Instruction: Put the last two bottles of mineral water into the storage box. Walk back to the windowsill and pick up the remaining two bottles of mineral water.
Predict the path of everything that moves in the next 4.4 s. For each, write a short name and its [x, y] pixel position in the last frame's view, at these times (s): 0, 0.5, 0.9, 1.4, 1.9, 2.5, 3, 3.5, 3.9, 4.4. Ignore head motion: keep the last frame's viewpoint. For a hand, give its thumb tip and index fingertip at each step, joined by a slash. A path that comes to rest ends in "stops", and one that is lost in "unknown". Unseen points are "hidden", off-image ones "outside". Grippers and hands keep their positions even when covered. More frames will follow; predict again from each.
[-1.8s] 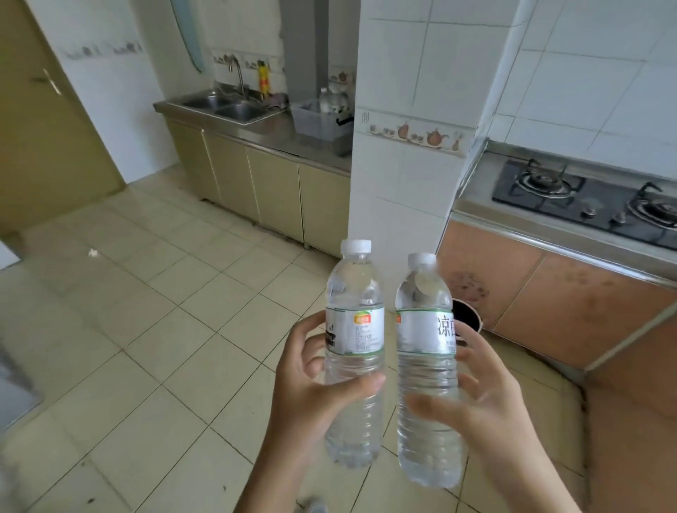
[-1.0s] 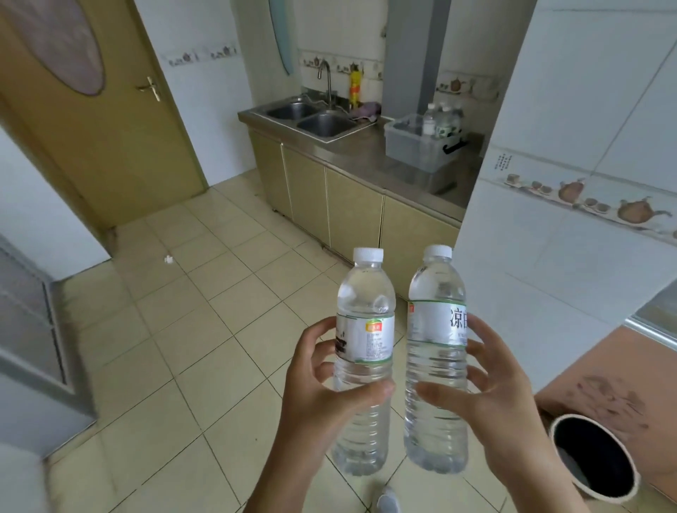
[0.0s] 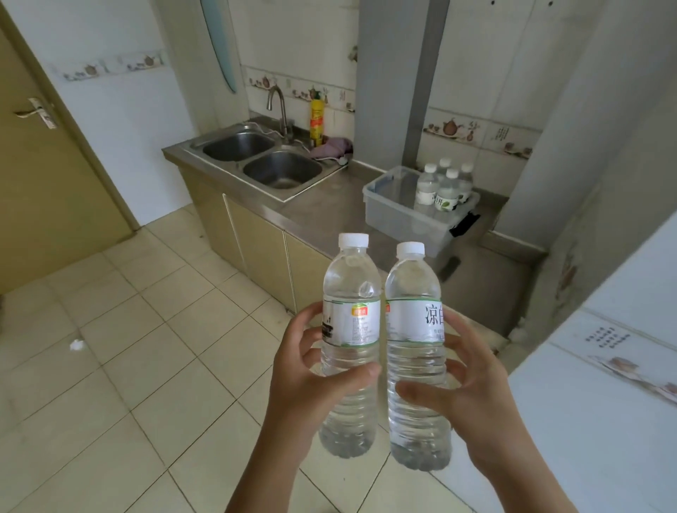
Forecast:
clear water bottle with white cap: [350, 347] [362, 223] [377, 164] [395, 137] [406, 159] [406, 174] [405, 175] [405, 175] [405, 175] hidden
clear water bottle with white cap: [416, 358] [403, 229] [405, 172] [415, 136] [425, 163] [419, 174] [421, 175] [421, 175] [421, 175] hidden
left hand: [381, 377]/[331, 303] [380, 232]/[353, 197] [393, 171]/[371, 147] [400, 142]/[397, 128] [410, 166]/[407, 146] [410, 179]/[409, 162] [416, 146]/[417, 141] [428, 160]/[439, 159] [455, 233]/[479, 233] [459, 402]/[509, 416]
right hand: [395, 398]/[429, 310] [390, 245]/[409, 201] [395, 184]/[415, 147] [403, 139]/[426, 119] [413, 158]/[435, 147] [419, 169]/[429, 157] [416, 159]/[424, 148] [437, 165]/[450, 165] [453, 235]/[482, 242] [446, 420]/[501, 454]

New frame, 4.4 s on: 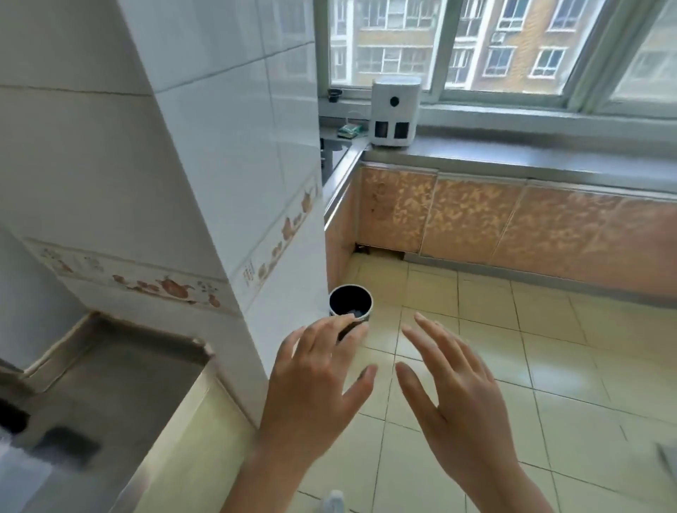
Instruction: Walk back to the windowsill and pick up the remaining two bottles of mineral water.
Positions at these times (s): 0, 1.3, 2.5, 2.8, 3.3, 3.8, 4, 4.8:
left hand: [371, 364]/[362, 329] [656, 223]/[649, 212] outside outside outside outside outside outside
right hand: [404, 366]/[403, 329] outside outside outside outside outside outside outside

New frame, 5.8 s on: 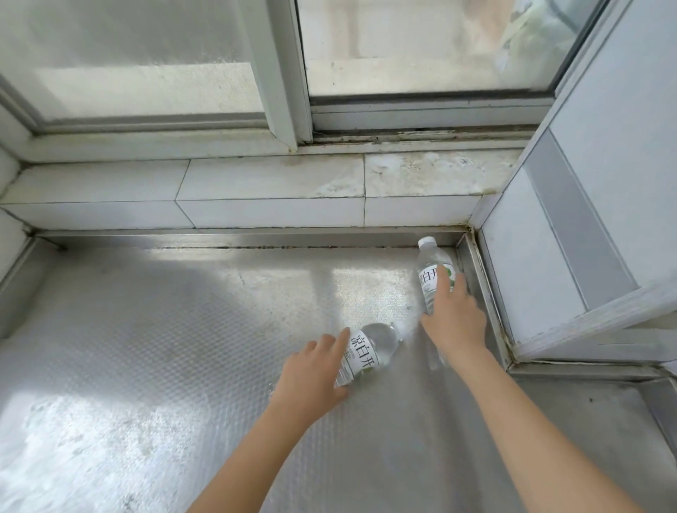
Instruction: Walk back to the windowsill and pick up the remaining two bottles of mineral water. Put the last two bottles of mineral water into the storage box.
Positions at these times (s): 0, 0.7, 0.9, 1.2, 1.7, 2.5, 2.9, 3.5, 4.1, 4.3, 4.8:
water bottle with green leaf label: [341, 362] [335, 390] [377, 457] outside hidden hidden hidden hidden hidden hidden hidden
water bottle with green leaf label: [437, 296] [449, 369] [510, 466] outside hidden hidden hidden hidden hidden hidden hidden
left hand: [353, 377]/[347, 323] [370, 405]/[337, 342] [419, 489]/[379, 383] outside unknown
right hand: [428, 315]/[443, 270] [419, 387]/[467, 315] [465, 492]/[548, 392] outside unknown

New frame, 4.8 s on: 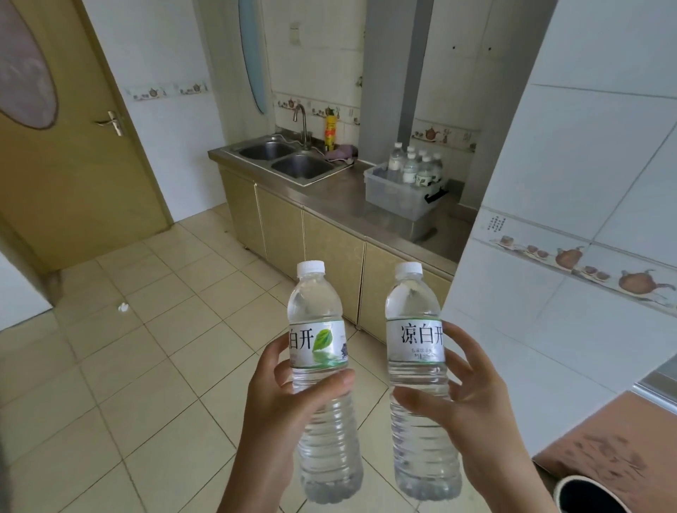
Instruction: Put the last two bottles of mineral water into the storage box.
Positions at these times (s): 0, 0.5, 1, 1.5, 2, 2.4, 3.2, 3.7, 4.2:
water bottle with green leaf label: [322, 383] [345, 238] [337, 191] [340, 157] [373, 144] [391, 147] [389, 171] [388, 177] [388, 177]
water bottle with green leaf label: [420, 383] [402, 233] [379, 192] [370, 161] [388, 147] [403, 144] [400, 172] stops
left hand: [353, 387]/[314, 333] [365, 228]/[334, 214] [351, 183]/[333, 173] [348, 151]/[339, 142] [377, 146]/[371, 130] [392, 146]/[389, 135] [389, 171]/[393, 159] [382, 177]/[387, 161] [374, 172]/[385, 165]
right hand: [400, 409]/[430, 328] [388, 239]/[403, 200] [367, 193]/[381, 167] [358, 162]/[375, 142] [377, 146]/[395, 129] [394, 140]/[414, 129] [395, 171]/[408, 159] [395, 169]/[407, 156] [392, 166]/[402, 152]

